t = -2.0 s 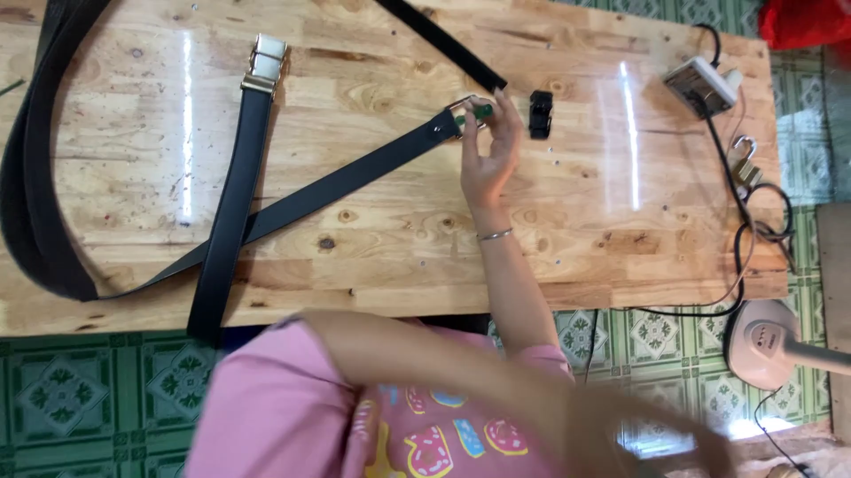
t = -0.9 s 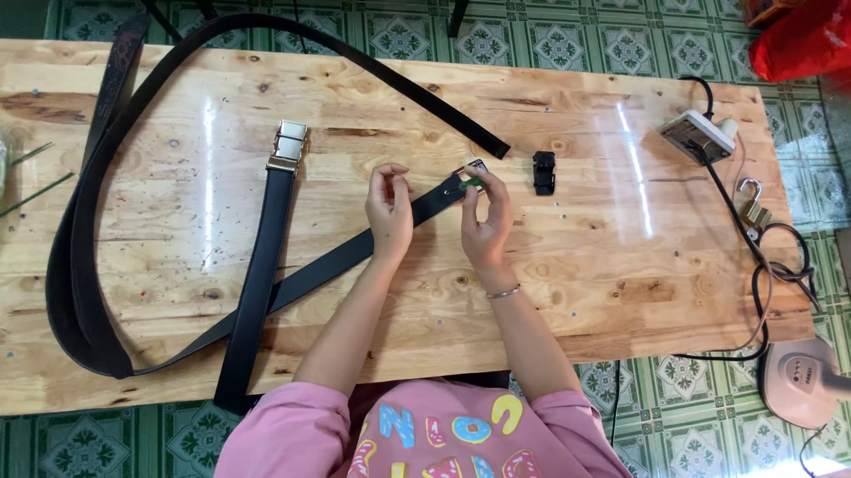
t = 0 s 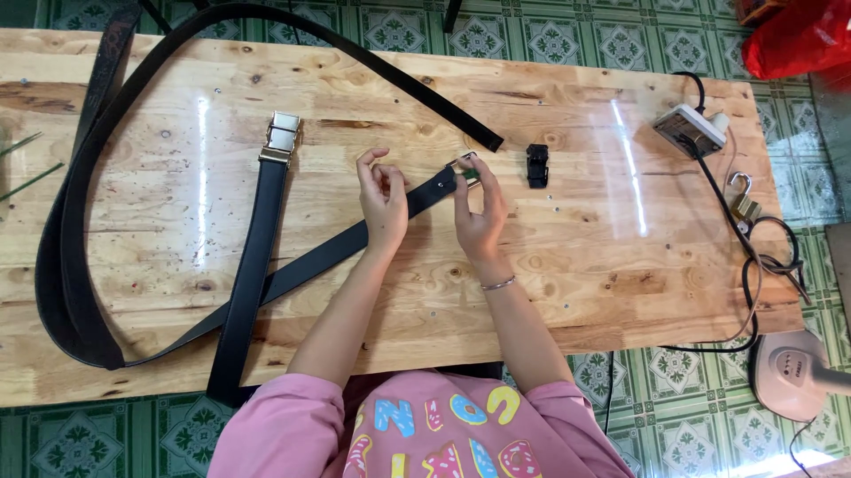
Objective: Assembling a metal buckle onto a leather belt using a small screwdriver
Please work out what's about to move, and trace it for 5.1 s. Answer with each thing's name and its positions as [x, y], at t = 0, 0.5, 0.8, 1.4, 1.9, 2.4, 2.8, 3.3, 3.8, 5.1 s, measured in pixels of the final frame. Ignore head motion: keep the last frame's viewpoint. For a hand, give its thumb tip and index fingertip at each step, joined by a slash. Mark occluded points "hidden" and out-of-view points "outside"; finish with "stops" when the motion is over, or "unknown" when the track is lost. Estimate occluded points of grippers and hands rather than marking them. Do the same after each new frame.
left hand: [392, 170]/[389, 153] [392, 171]/[389, 154] [393, 171]/[390, 154] [393, 173]/[392, 156] [394, 172]/[394, 158] [393, 170]/[395, 156] [392, 171]/[394, 156] [394, 171]/[394, 158] [391, 170]/[395, 158] [515, 442]/[496, 403]

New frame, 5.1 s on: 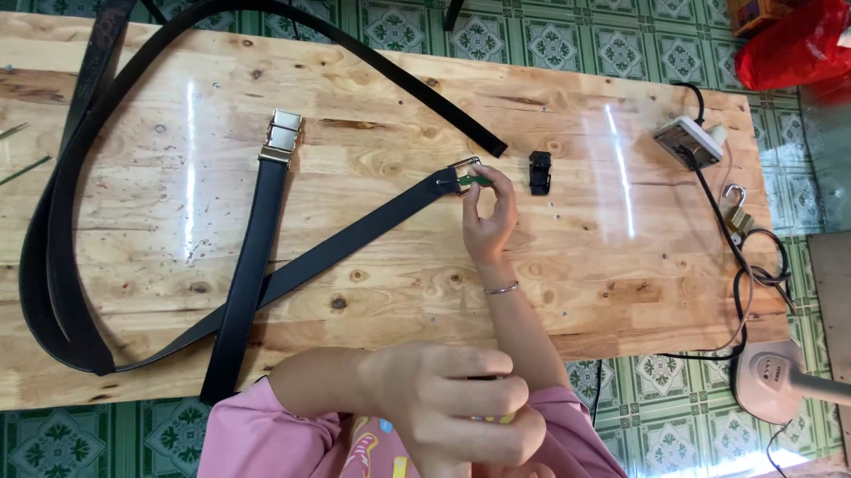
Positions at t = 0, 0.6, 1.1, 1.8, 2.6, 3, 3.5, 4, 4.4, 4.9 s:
left hand: [542, 473]/[518, 428] [529, 470]/[531, 448] [548, 469]/[542, 445] [560, 477]/[557, 448] [445, 195]/[431, 171] [442, 196]/[428, 176] stops

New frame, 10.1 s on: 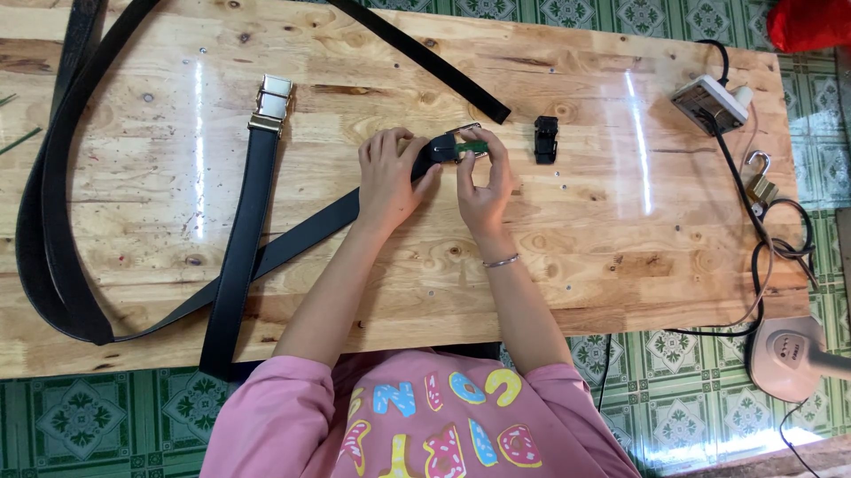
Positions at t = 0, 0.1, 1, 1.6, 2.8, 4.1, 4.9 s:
small green screwdriver: [467, 147] [467, 150] [471, 143] [501, 141] [459, 179] [469, 168] [478, 153]
left hand: [438, 164]/[424, 146] [437, 163]/[423, 145] [436, 151]/[435, 148] [440, 150]/[430, 151] [445, 155]/[439, 148] [438, 154]/[436, 128] [441, 156]/[447, 125]
right hand: [471, 148]/[477, 127] [458, 146]/[472, 130] [473, 147]/[486, 128] [502, 143]/[534, 125] [467, 141]/[455, 129] [446, 149]/[452, 144] [461, 142]/[462, 144]

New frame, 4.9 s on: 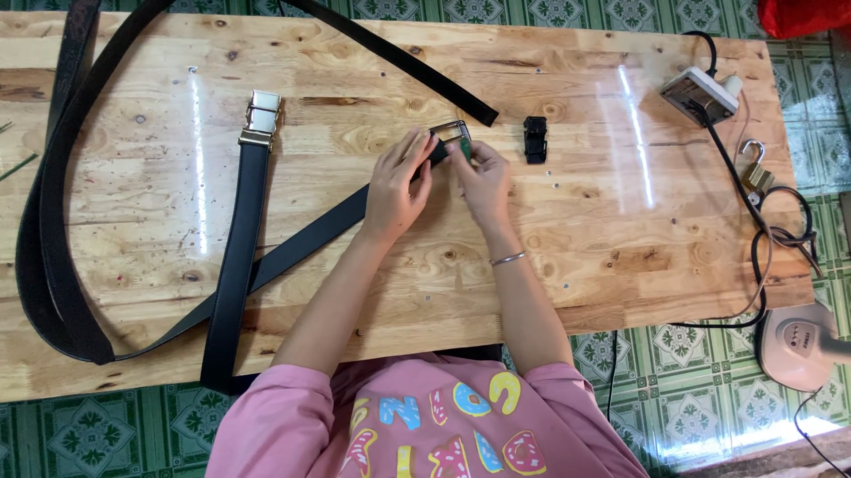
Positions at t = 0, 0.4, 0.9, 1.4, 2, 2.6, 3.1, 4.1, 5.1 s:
small green screwdriver: [465, 157] [509, 161] [461, 168] [483, 160] [502, 159] [466, 169] [461, 170] [487, 172] [474, 170]
metal pin buckle: [451, 135] [452, 140] [453, 136] [461, 138] [455, 132] [420, 152] [415, 143] [428, 171] [438, 193]
small leather tab: [435, 150] [433, 149] [438, 147] [449, 139] [476, 128] [434, 152] [415, 151] [481, 128] [432, 157]
left hand: [428, 162]/[432, 131] [438, 176]/[412, 152] [433, 162]/[416, 138] [451, 186]/[443, 171] [427, 163]/[426, 141] [429, 162]/[430, 138] [414, 149]/[417, 130] [422, 158]/[418, 139] [417, 159]/[418, 141]
right hand: [448, 147]/[449, 149] [497, 150]/[496, 154] [438, 173]/[441, 136] [471, 142]/[468, 150] [479, 138]/[476, 140] [423, 163]/[435, 159] [428, 162]/[436, 162] [475, 142]/[487, 152] [452, 149]/[454, 148]

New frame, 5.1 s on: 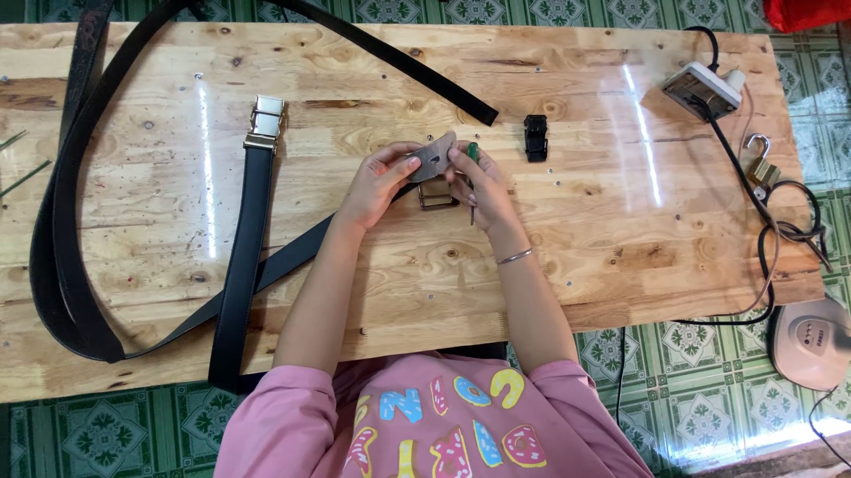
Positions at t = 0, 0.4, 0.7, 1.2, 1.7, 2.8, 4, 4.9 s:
metal pin buckle: [437, 193] [437, 193] [437, 193] [437, 193] [437, 193] [440, 192] [418, 185] [418, 177]
small leather tab: [432, 158] [381, 142] [372, 168] [354, 175] [408, 178] [491, 131] [448, 159] [432, 162]
left hand: [417, 160]/[418, 143] [397, 146]/[390, 125] [380, 143]/[386, 156] [333, 136]/[361, 174] [392, 140]/[387, 153] [428, 200]/[424, 196] [420, 163]/[417, 157] [418, 176]/[412, 171]
right hand: [451, 150]/[453, 149] [470, 159]/[467, 140] [465, 163]/[464, 146] [465, 170]/[472, 156] [410, 185]/[413, 178] [492, 134]/[491, 138] [466, 151]/[464, 144] [444, 158]/[453, 158]

